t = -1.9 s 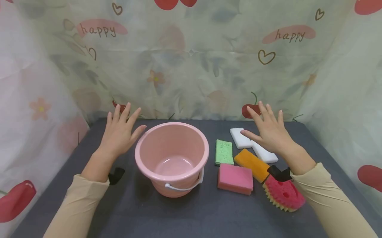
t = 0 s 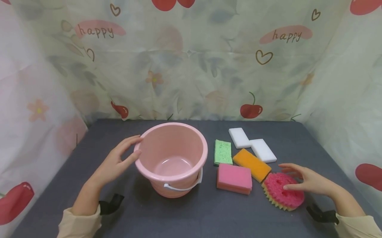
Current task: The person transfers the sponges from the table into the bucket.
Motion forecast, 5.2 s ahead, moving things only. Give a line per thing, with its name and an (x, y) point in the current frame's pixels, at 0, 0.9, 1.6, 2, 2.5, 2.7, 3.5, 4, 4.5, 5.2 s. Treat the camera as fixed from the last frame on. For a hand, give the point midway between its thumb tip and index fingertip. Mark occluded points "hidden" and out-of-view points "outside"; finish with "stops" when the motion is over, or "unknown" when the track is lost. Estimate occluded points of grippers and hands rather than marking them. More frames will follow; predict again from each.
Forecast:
round pink smiley sponge: (283, 191) (283, 191) (284, 193) (285, 189) (284, 179) (284, 174) (277, 161) (264, 152) (255, 144) (243, 138)
right hand: (277, 174) (279, 175) (279, 175) (280, 170) (281, 162) (280, 158) (276, 147) (266, 139) (258, 132) (248, 125)

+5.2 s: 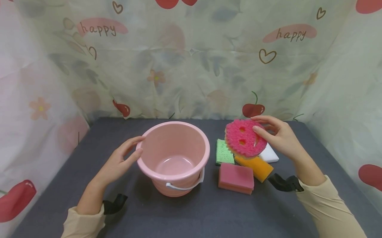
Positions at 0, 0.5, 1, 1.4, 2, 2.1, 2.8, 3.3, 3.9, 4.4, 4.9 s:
round pink smiley sponge: (246, 138) (236, 137) (228, 136) (222, 136) (212, 139) (210, 140) (197, 141) (192, 139) (187, 142) (183, 145) (180, 147)
right hand: (250, 124) (241, 122) (233, 122) (227, 121) (217, 124) (216, 125) (203, 126) (197, 125) (192, 127) (188, 129) (185, 131)

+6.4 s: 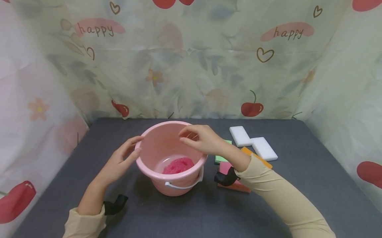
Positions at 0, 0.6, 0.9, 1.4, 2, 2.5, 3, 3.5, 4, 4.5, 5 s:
pink and orange rectangular sponge: (234, 177) (234, 177) (234, 177) (234, 177) (234, 177) (234, 177) (234, 177) (235, 177) (234, 176) (233, 173) (233, 169)
right hand: (181, 139) (194, 133) (203, 133) (217, 143) (227, 156) (231, 165) (232, 171) (231, 171) (231, 170) (231, 167) (232, 163)

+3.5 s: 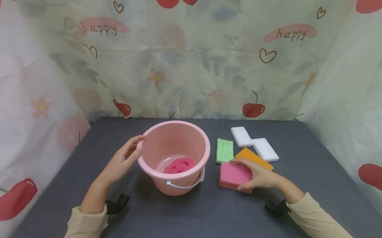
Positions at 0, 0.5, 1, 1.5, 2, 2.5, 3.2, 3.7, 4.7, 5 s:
pink and orange rectangular sponge: (236, 177) (236, 176) (235, 173) (235, 169) (236, 164) (238, 156) (240, 146) (241, 139) (236, 132) (235, 131)
right hand: (232, 172) (232, 171) (233, 167) (233, 163) (234, 158) (237, 152) (240, 141) (241, 135) (238, 127) (237, 125)

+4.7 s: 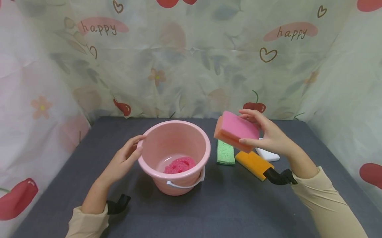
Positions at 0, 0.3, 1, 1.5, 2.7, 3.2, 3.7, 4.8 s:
pink and orange rectangular sponge: (236, 132) (235, 131) (227, 126) (222, 125) (202, 130) (194, 133) (188, 137) (180, 143)
right hand: (239, 126) (237, 125) (230, 121) (225, 121) (206, 125) (198, 128) (191, 131) (181, 137)

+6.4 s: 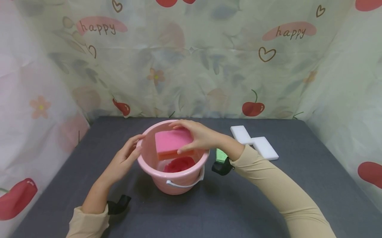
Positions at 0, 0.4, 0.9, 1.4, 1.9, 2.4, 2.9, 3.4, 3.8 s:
pink and orange rectangular sponge: (175, 143) (174, 143) (175, 155) stops
right hand: (175, 138) (174, 139) (177, 139) (191, 134) (217, 130) (236, 137) (246, 147) (249, 153) (249, 155)

